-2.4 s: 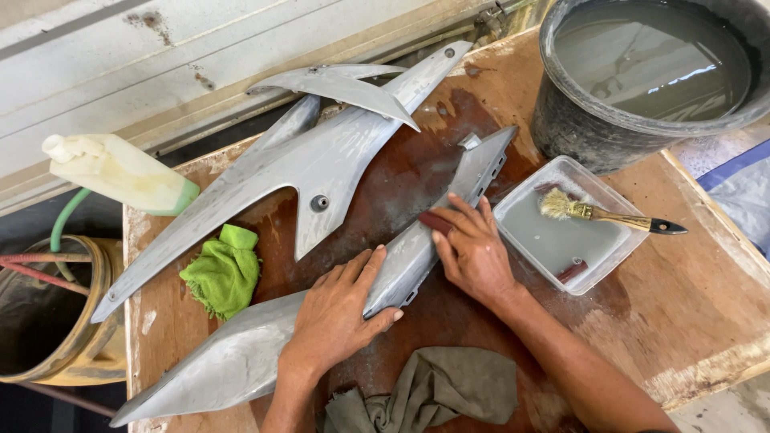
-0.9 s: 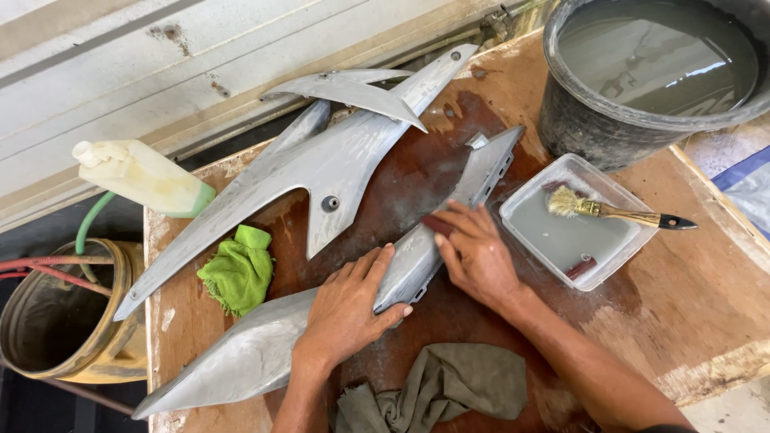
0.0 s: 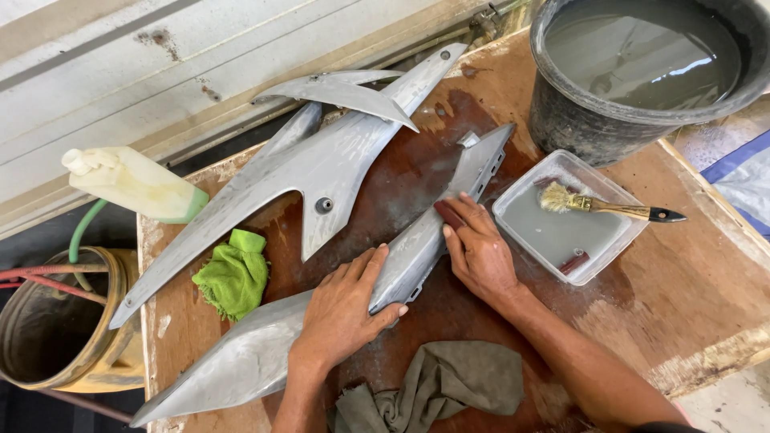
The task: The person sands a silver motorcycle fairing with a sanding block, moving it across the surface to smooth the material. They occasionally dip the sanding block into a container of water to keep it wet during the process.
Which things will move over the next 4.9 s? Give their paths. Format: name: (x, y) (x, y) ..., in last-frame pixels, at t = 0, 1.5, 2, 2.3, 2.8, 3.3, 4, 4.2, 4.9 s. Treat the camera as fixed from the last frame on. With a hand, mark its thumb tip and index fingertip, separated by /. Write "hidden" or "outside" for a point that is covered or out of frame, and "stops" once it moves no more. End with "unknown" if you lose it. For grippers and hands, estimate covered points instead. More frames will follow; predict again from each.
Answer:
long silver motorcycle fairing: (351, 297) (351, 294) (331, 310) (326, 318) (329, 318) (316, 323) (309, 324) (307, 325) (302, 325)
dark red sanding block: (449, 215) (428, 243) (424, 249) (430, 241) (407, 265) (387, 281) (367, 306) (377, 289) (370, 280)
left hand: (402, 308)/(379, 249) (401, 307)/(379, 247) (387, 310)/(372, 257) (329, 295)/(333, 285) (328, 283)/(331, 291) (322, 281)/(327, 291) stops
right hand: (447, 232)/(445, 226) (429, 256)/(418, 238) (420, 260)/(423, 265) (426, 253)/(428, 256) (404, 276)/(410, 283) (382, 291)/(388, 297) (368, 318)/(372, 332) (379, 302)/(376, 313) (367, 291)/(369, 295)

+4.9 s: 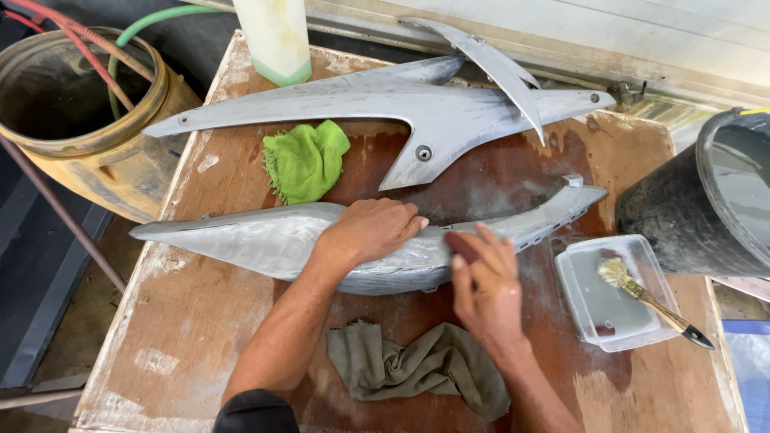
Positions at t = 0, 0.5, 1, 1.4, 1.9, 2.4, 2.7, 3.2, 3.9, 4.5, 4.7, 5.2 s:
long silver motorcycle fairing: (371, 250) (373, 252) (374, 252) (375, 251) (384, 253) (437, 236) (457, 218) (472, 225) (469, 224) (463, 217) stops
dark red sanding block: (461, 248) (516, 230) (510, 230) (515, 230) (560, 223) (545, 225) (554, 223) (536, 223) (507, 239) (535, 243) (544, 244) (567, 247)
left hand: (418, 219)/(401, 231) (420, 220)/(404, 231) (425, 218)/(406, 231) (426, 218)/(408, 232) (431, 220)/(405, 235) (483, 208)/(452, 219) (514, 189)/(485, 197) (470, 220)/(466, 190) (468, 212)/(472, 191) (586, 296)/(575, 295) (587, 299)/(577, 295) (522, 251)/(527, 243)
right hand: (456, 255)/(448, 260) (509, 239)/(505, 254) (503, 241)/(501, 258) (508, 239)/(504, 257) (554, 232)/(541, 256) (539, 236)/(528, 245) (548, 233)/(533, 238) (526, 233)/(522, 243) (504, 250)/(496, 248) (604, 300)/(611, 308) (606, 298)/(610, 304) (566, 262)/(565, 274)

